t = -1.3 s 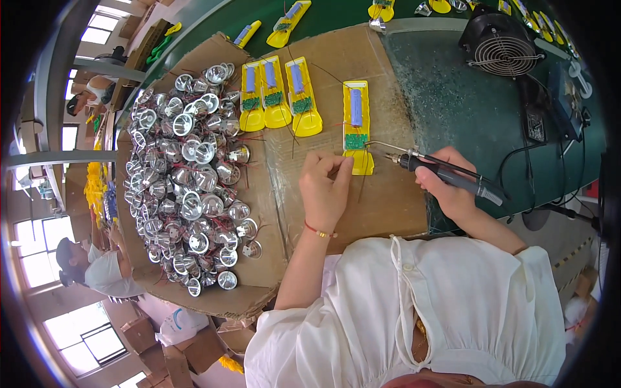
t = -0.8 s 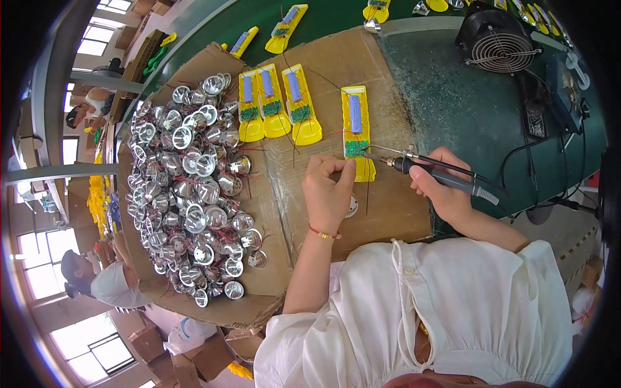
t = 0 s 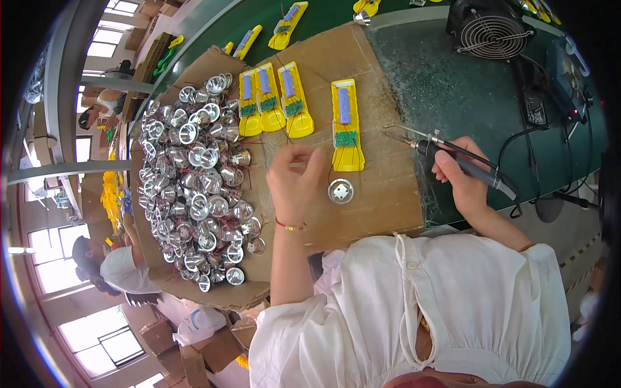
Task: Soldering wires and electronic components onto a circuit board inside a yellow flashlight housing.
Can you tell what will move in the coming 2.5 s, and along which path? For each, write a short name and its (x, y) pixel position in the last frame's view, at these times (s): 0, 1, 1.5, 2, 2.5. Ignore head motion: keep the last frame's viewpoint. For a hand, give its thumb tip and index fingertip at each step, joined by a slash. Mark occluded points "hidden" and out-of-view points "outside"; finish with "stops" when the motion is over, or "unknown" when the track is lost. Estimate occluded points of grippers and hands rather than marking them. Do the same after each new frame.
soldering iron with solder feeder: (458, 163) (425, 158) (431, 155) (465, 149) (469, 157)
left hand: (324, 156)/(314, 151) (344, 155)/(341, 155) (344, 155)/(341, 158) (330, 160)/(331, 160) (321, 6)/(316, 7)
right hand: (437, 154)/(440, 153) (397, 157)/(402, 150) (410, 148)/(416, 146) (450, 143)/(453, 142) (448, 150)/(454, 146)

